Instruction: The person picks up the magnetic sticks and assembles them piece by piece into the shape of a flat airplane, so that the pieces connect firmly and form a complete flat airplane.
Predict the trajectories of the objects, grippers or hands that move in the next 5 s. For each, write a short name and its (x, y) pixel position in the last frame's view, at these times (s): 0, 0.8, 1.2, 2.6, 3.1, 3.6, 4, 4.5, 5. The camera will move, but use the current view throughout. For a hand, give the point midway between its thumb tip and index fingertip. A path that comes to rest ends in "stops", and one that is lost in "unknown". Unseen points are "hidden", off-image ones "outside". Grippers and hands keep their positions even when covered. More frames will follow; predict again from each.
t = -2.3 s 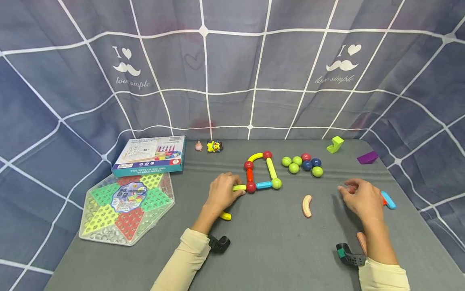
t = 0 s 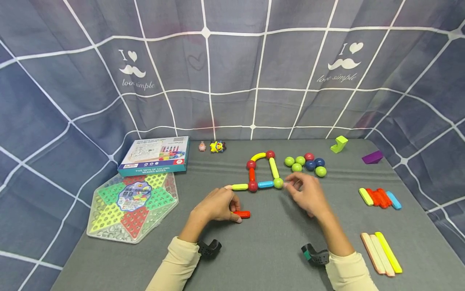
green magnetic ball: (320, 171) (318, 174) (271, 201) (255, 212) stops
short lime stick: (366, 196) (366, 196) (366, 196) (366, 196) (366, 196) (366, 197) (329, 189) (262, 229) (256, 229)
left hand: (237, 220) (238, 220) (237, 219) (253, 217) stops
right hand: (285, 184) (314, 174) (269, 204) (286, 178) (336, 180) (369, 200) (328, 192) (259, 225) (255, 227)

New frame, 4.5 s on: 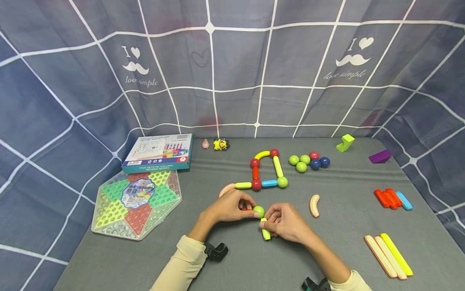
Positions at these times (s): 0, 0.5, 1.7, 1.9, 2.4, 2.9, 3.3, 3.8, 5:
short red stick: (381, 198) (381, 198) (378, 197) (364, 185) (281, 211) (274, 213) stops
green magnetic ball: (302, 167) (302, 167) (302, 167) (302, 167) (302, 167) (302, 167) (302, 167) (301, 169) (289, 211)
left hand: (256, 215) (255, 214) (256, 216) (256, 216) (255, 216) (258, 216) (258, 217) (258, 216) (267, 216)
right hand: (262, 225) (258, 227) (379, 199) (362, 190) (277, 213) (269, 216) (302, 185) (302, 170) (289, 216)

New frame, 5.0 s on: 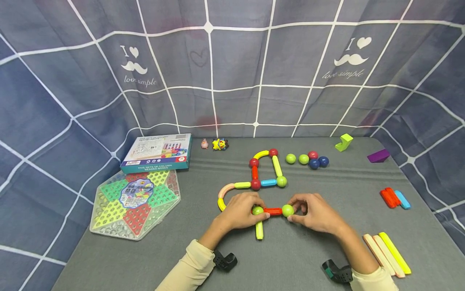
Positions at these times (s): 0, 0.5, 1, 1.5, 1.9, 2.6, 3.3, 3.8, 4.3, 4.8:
short red stick: (388, 199) (388, 199) (385, 193) (385, 197) (374, 192) (331, 197) stops
dark blue magnetic ball: (314, 163) (314, 163) (314, 163) (314, 163) (314, 163) (314, 163) (314, 163) (300, 173) (262, 240) (262, 246)
right hand: (288, 216) (294, 207) (381, 191) (390, 200) (377, 197) (333, 201) (318, 164) (300, 176) (261, 244) (260, 253)

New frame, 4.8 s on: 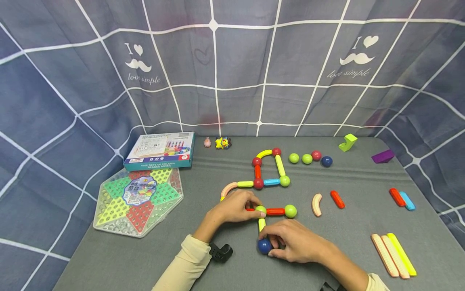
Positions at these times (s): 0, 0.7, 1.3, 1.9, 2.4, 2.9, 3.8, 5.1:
curved peach stick: (316, 205) (315, 202) (296, 212) (277, 267) (274, 266) stops
long peach stick: (384, 255) (384, 255) (384, 255) (384, 255) (384, 255) (384, 255) (384, 255) (304, 241)
right hand: (263, 252) (314, 206) (298, 221) (282, 278) (279, 277) (274, 278) (365, 223) (297, 225)

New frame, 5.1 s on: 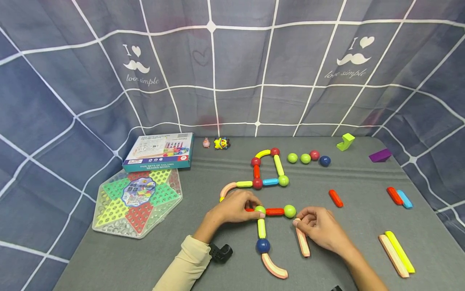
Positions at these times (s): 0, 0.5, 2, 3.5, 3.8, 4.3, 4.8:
long peach stick: (302, 239) (294, 236) stops
green magnetic ball: (292, 158) (292, 158) (296, 176) (298, 261) stops
left hand: (262, 215) (262, 215) (264, 215) (293, 213) (292, 213) (276, 262) (273, 275)
right hand: (296, 224) (292, 225) (295, 176) (297, 268) stops

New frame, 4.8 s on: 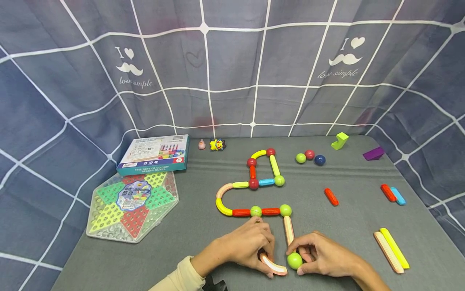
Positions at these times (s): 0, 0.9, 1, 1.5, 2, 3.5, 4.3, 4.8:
magnetic stick and ball assembly: (264, 171) (262, 193) stops
short lime stick: (241, 185) (237, 180) stops
curved yellow stick: (222, 209) (216, 200) stops
short red stick: (271, 212) (266, 206) (263, 206) stops
green magnetic ball: (286, 210) (277, 206) stops
dark blue magnetic ball: (257, 242) (248, 237) (245, 235) stops
curved peach stick: (272, 267) (260, 255) (256, 253) stops
long peach stick: (289, 231) (279, 226) (276, 226) stops
green magnetic ball: (294, 260) (281, 255) (277, 254) stops
long yellow stick: (395, 248) (395, 248) (395, 248) (395, 248) (395, 248) (294, 205) (294, 206) (293, 202)
curved peach stick: (223, 189) (219, 184) (218, 182) stops
left hand: (270, 275) (262, 218) (260, 214) (262, 206) (262, 206) (268, 207) (273, 207) (273, 209)
right hand: (294, 267) (278, 261) (275, 260) (311, 221) (383, 230) (307, 207) (303, 210) (303, 203)

